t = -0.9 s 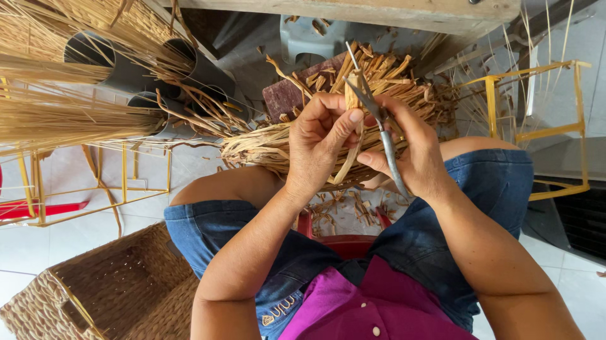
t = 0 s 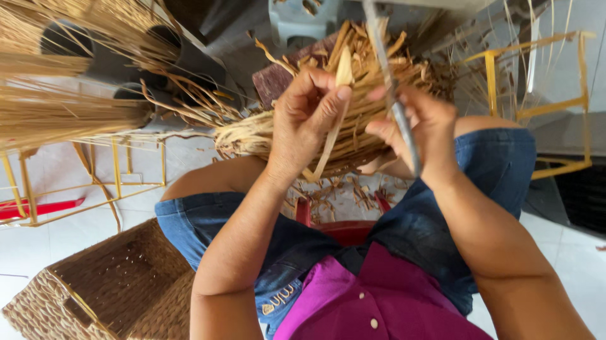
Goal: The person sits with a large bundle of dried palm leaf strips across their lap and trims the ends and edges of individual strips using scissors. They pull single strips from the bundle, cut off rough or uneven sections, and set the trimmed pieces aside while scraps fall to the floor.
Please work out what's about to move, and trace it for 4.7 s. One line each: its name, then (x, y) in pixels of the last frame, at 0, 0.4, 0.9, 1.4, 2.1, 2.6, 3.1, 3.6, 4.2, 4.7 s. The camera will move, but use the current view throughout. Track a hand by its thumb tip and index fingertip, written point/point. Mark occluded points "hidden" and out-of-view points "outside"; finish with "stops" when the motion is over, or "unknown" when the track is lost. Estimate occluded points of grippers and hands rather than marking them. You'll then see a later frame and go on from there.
metal scissors: (393, 99) (478, 72) (498, 70) (485, 70) (452, 77) (377, 106) (375, 114) (388, 99) (411, 94) (476, 84)
pale dried palm strip: (343, 74) (325, 87) (328, 84) (347, 109) (355, 118) (306, 92) (311, 94) (299, 85) (312, 83) (344, 89)
tan dried palm strip: hidden hidden (397, 50) (426, 81) (389, 99) (342, 106) (345, 101) (335, 72) (342, 77) hidden
left hand: (342, 90)/(339, 93) (346, 91)/(336, 85) (345, 96)/(340, 92) (373, 115)/(368, 102) (382, 117)/(373, 103) (340, 89)/(345, 83) (344, 93)/(349, 87) (334, 88)/(332, 78) (339, 86)/(336, 78) (347, 99)/(338, 92)
right hand: (371, 123)/(379, 94) (490, 67)/(460, 56) (467, 69)/(487, 39) (424, 86)/(462, 49) (394, 99)/(425, 65) (352, 142)/(372, 84) (350, 140)/(366, 105) (361, 131)/(384, 85) (387, 108)/(396, 86) (489, 63)/(474, 70)

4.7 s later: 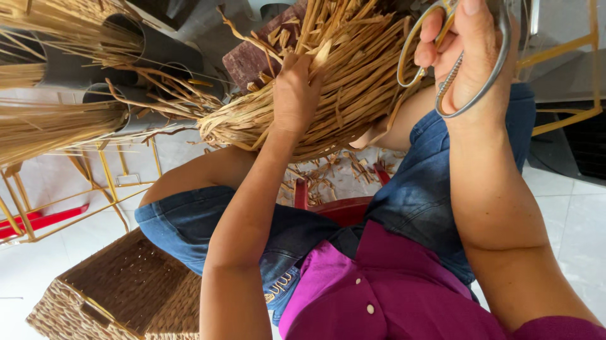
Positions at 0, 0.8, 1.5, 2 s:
metal scissors: (459, 33) (463, 20) (447, 25) (347, 69)
pale dried palm strip: (319, 59) (286, 58) (307, 84) (281, 75)
wide dried palm strip: hidden (349, 21) (364, 68) (317, 40)
left hand: (324, 69)/(314, 62) (305, 65)/(300, 65) (349, 86)/(352, 71) (317, 66)/(307, 68)
right hand: (472, 5)/(456, 15) (423, 24)/outside (386, 64)/(406, 14) (321, 118)/(341, 45)

